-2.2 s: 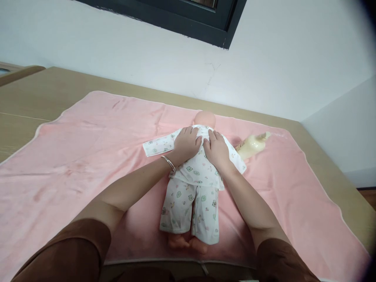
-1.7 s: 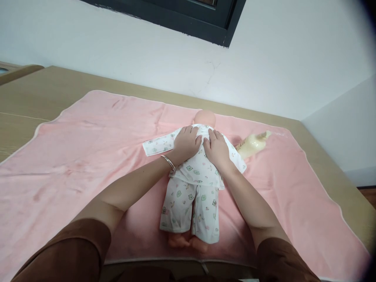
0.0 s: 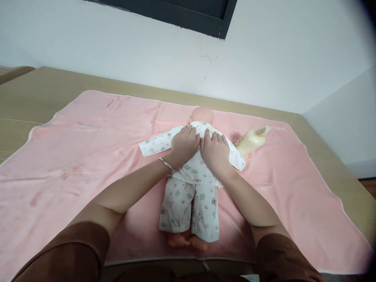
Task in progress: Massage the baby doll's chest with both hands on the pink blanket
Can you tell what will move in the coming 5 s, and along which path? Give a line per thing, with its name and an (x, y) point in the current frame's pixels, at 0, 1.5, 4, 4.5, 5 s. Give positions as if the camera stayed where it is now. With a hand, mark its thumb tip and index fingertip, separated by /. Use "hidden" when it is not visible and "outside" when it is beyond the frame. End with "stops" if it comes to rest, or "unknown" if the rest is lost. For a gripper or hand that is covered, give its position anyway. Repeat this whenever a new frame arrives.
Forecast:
left hand: (197, 134)/(197, 131) (243, 127)/(254, 136) unknown
right hand: (203, 138)/(207, 128) (271, 116)/(281, 107) unknown

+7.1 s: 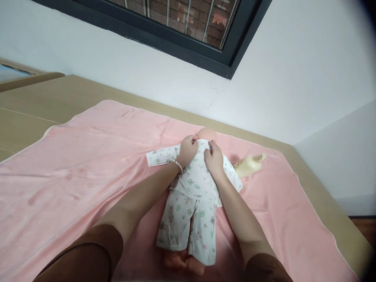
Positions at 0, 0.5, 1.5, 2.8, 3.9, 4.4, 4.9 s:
right hand: (207, 150)/(207, 141) (213, 148)/(212, 145) (206, 154)/(210, 146) (199, 156)/(200, 147) (198, 158)/(198, 145) (200, 155)/(203, 144) (199, 157)/(203, 144)

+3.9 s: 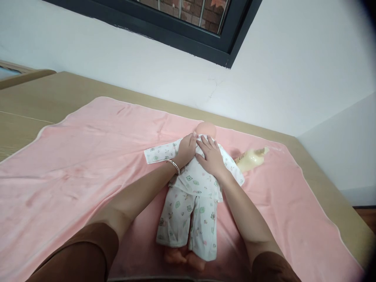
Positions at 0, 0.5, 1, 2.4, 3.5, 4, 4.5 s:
left hand: (194, 133)/(199, 140) (195, 134)/(200, 140) (196, 138)/(200, 139) (195, 137)/(199, 141) (204, 148)/(203, 145) (204, 149)/(202, 145) (204, 149)/(203, 148)
right hand: (197, 153)/(196, 140) (198, 151)/(202, 139) (198, 153)/(202, 139) (195, 155)/(197, 141) (208, 148)/(209, 142) (208, 149)/(208, 143) (208, 150)/(209, 148)

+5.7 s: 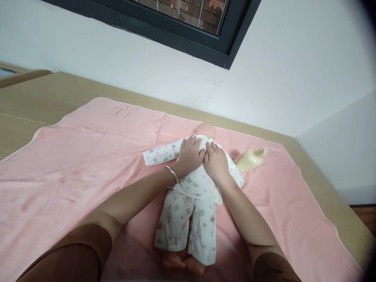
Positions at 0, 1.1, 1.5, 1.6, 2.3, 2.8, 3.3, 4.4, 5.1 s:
left hand: (202, 149)/(202, 141) (201, 150)/(202, 145) (200, 151)/(202, 148) (199, 151)/(202, 148) (199, 151)/(203, 147) (198, 150)/(201, 143) (199, 150)/(201, 143) (201, 152)/(204, 148) (201, 152)/(203, 150)

